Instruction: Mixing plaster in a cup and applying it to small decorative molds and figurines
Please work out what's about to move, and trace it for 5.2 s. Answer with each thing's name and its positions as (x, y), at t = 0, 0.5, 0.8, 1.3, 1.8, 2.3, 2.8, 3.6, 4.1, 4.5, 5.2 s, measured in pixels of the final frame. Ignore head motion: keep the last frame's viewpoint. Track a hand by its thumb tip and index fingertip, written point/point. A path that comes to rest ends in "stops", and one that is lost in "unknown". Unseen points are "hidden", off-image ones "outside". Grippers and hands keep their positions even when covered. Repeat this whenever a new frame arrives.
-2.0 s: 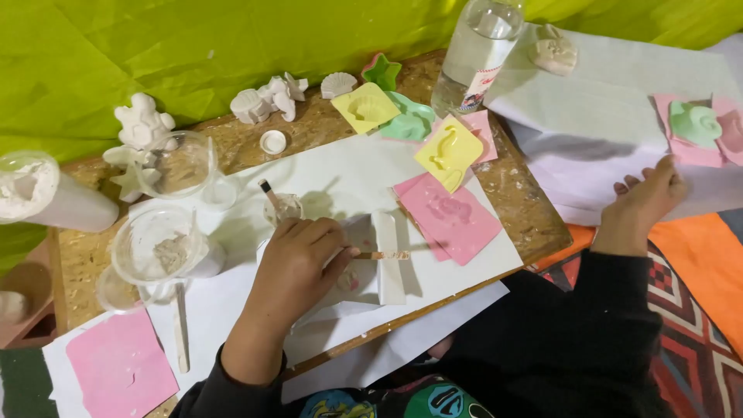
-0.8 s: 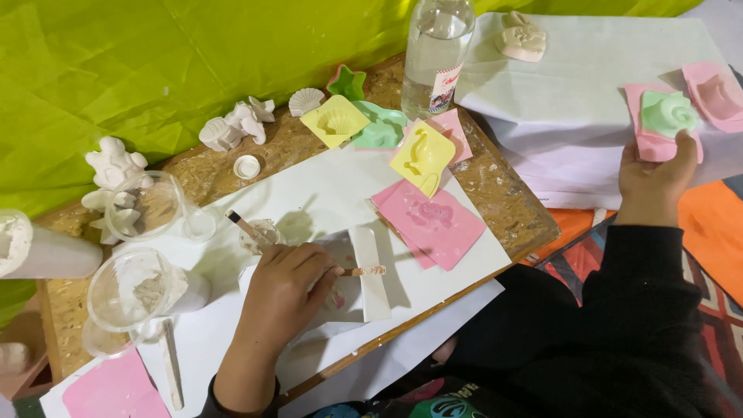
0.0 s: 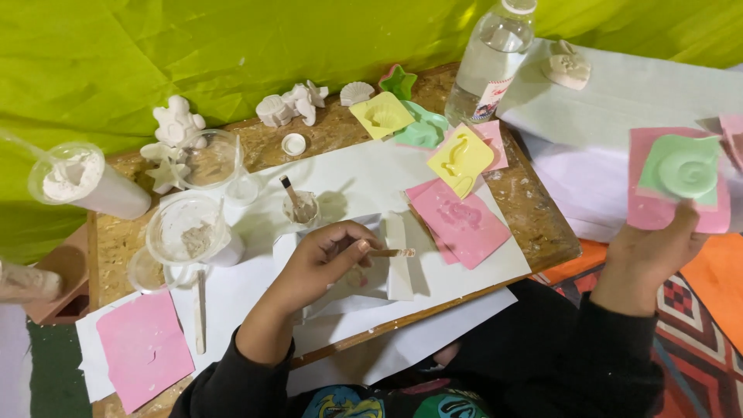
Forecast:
mint green silicone shell mold: (681, 170) (425, 187) (394, 203) (333, 234) (323, 233) (319, 231) (314, 230) (326, 235) (339, 235) (341, 233) (345, 225)
white plaster spiral shell: hidden hidden hidden (335, 237) (324, 237) (318, 235) (315, 235) (331, 244) (344, 240) (346, 242) (351, 246)
pink paper sheet: (673, 197) (433, 218) (327, 255) (397, 233) (441, 227) (438, 239) (410, 253) stops
wooden craft stick: (385, 253) (356, 294) stops
left hand: (367, 247)/(378, 247) (335, 242)/(366, 204) (306, 209)/(358, 201) (289, 214)/(359, 219) (279, 202)/(340, 206) (268, 206)/(331, 197) (268, 208)/(318, 198) (290, 211)/(308, 199) (311, 211)/(324, 205) (311, 213)/(322, 207) (316, 213)/(330, 210)
right hand: (684, 197)/(704, 183) (452, 228)/(467, 210) (374, 271)/(348, 265) (446, 256)/(444, 234) (481, 208)/(518, 181) (474, 234)/(483, 232) (465, 235)/(466, 222) (359, 225)/(365, 232) (372, 223)/(376, 229) (377, 222)/(378, 227) (381, 214)/(378, 220)

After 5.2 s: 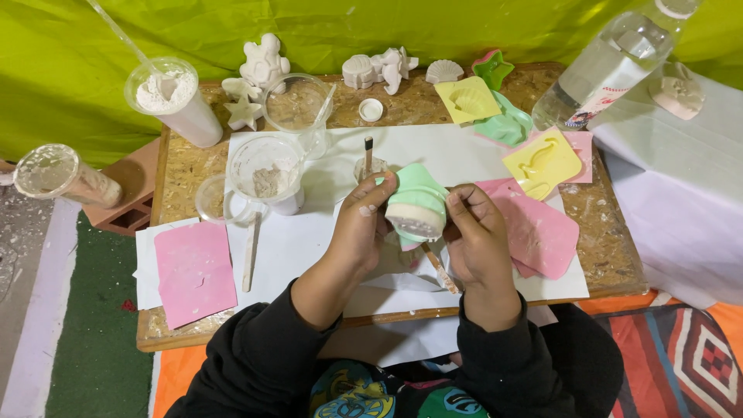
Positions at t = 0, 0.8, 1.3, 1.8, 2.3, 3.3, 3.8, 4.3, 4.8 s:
mint green silicone shell mold: (416, 197) (425, 185) (421, 185) (420, 184) (435, 187) (469, 186) (466, 193) (500, 179) (596, 199)
white plaster spiral shell: (414, 221) (437, 207) (431, 205) (410, 213) (418, 219) (416, 207) (414, 212) (413, 210) (406, 204)
left hand: (388, 179)/(400, 180) (411, 192)/(416, 168) (400, 187)/(395, 161) (382, 178)/(423, 189) (411, 177)/(436, 192) (397, 166)/(430, 180) (403, 176)/(426, 196) (409, 177)/(416, 194) (399, 184)/(404, 187)
right hand: (454, 194)/(449, 201) (464, 186)/(459, 188) (459, 187)/(450, 186) (440, 210)/(453, 213) (453, 213)/(470, 217) (494, 193)/(488, 170) (476, 191)/(494, 196) (514, 195)/(545, 190) (603, 213)/(613, 203)

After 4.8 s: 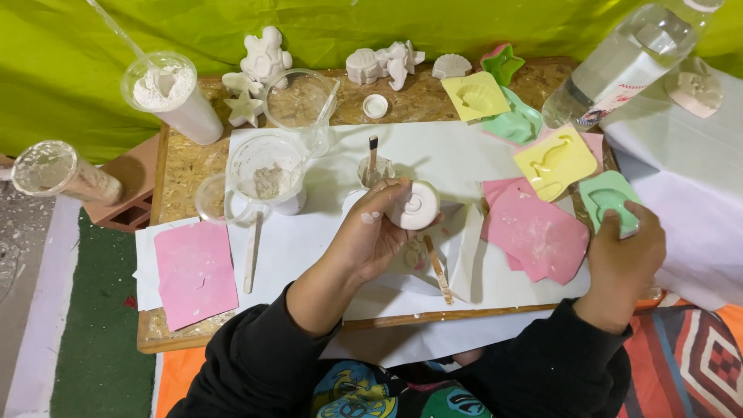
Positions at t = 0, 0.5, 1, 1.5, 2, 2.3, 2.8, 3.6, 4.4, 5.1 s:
white plaster spiral shell: (413, 206) (405, 206) (404, 217) (385, 227) (392, 236) (402, 232) (404, 231) (414, 220) (402, 211) (405, 215)
wooden craft stick: (438, 269) (438, 269) (456, 261) (456, 221) (392, 227) (396, 227) (403, 221) (410, 213) (443, 214) (418, 235)
left hand: (406, 184)/(411, 188) (391, 172)/(391, 178) (401, 179)/(403, 181) (383, 183)/(398, 180) (368, 174)/(409, 184) (360, 171)/(407, 207) (372, 174)/(402, 205) (392, 181)/(421, 190) (370, 171)/(410, 181) (370, 171)/(416, 181)
right hand: (617, 214)/(627, 204) (540, 223)/(547, 206) (459, 271)/(459, 267) (479, 263)/(487, 257) (400, 275)/(410, 261) (418, 265)/(417, 256) (418, 251)/(421, 246) (420, 244)/(422, 244) (458, 232)/(458, 220) (438, 247)/(431, 239)

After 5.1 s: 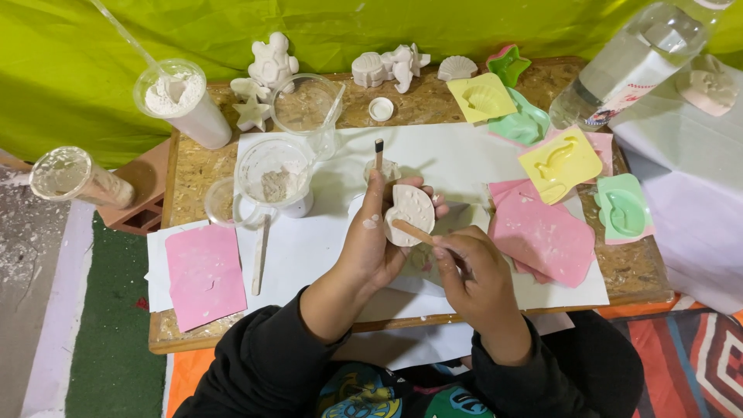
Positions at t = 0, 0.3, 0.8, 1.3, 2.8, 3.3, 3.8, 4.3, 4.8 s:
white plaster spiral shell: (410, 216) (412, 221) (410, 216) (406, 214) (409, 221) (411, 225) (412, 228) stops
wooden craft stick: (423, 236) (442, 227) (429, 234) (426, 232) (434, 229) (433, 232) (435, 231) stops
left hand: (375, 172)/(421, 182) (379, 176)/(427, 190) (377, 173)/(421, 183) (375, 171)/(417, 182) (381, 176)/(427, 193) (386, 177)/(432, 197) (391, 177)/(439, 201) (398, 183)/(441, 209) (404, 186)/(444, 217)
right hand: (443, 248)/(436, 239) (455, 243)/(454, 234) (443, 243)/(441, 238) (439, 243)/(440, 242) (443, 240)/(446, 241) stops

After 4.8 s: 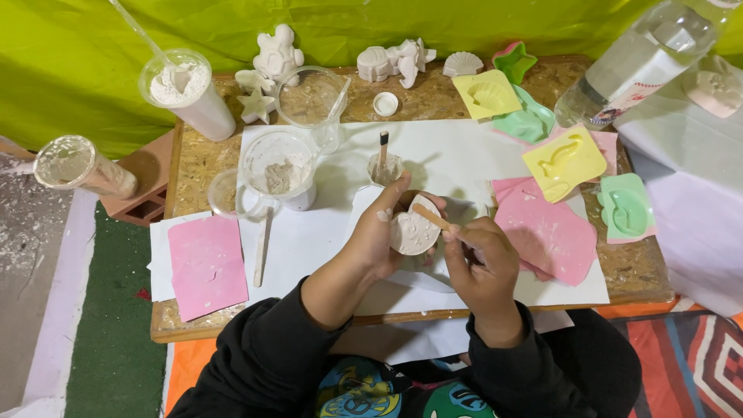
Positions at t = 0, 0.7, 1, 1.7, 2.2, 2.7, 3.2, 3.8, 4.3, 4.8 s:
white plaster spiral shell: (414, 226) (419, 233) (418, 231) (420, 231) (420, 234) (419, 232) (420, 233) (414, 210) (407, 200) (406, 200)
left hand: (407, 180)/(446, 212) (415, 182)/(446, 219) (408, 182)/(448, 218) (408, 181)/(451, 218) (412, 179)/(451, 217) (410, 177)/(452, 217) (410, 177)/(447, 218) (390, 166)/(428, 177) (379, 160)/(412, 164) (374, 161)/(406, 164)

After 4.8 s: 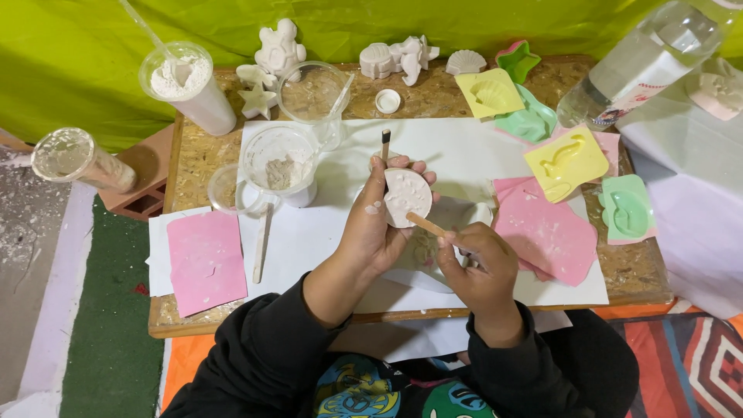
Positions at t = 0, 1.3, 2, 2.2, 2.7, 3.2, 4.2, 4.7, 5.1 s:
white plaster spiral shell: (407, 197) (409, 199) (410, 199) (409, 199) (415, 204) (419, 208) (424, 213) stops
wooden craft stick: (435, 230) (430, 235) (430, 232) (440, 225) (447, 223) (436, 231) (451, 220) stops
left hand: (376, 157)/(408, 161) (370, 164)/(403, 165) (372, 165)/(404, 166) (372, 164)/(402, 167) (381, 165)/(413, 170) (386, 170)/(420, 177) (398, 171)/(431, 180) (402, 171)/(436, 180) (406, 173)/(438, 184)
right hand: (445, 237)/(449, 241) (434, 242)/(441, 243) (434, 241)/(441, 240) (447, 235)/(454, 235) (454, 232)/(460, 232) (440, 239)/(450, 237) (461, 229)/(463, 231) stops

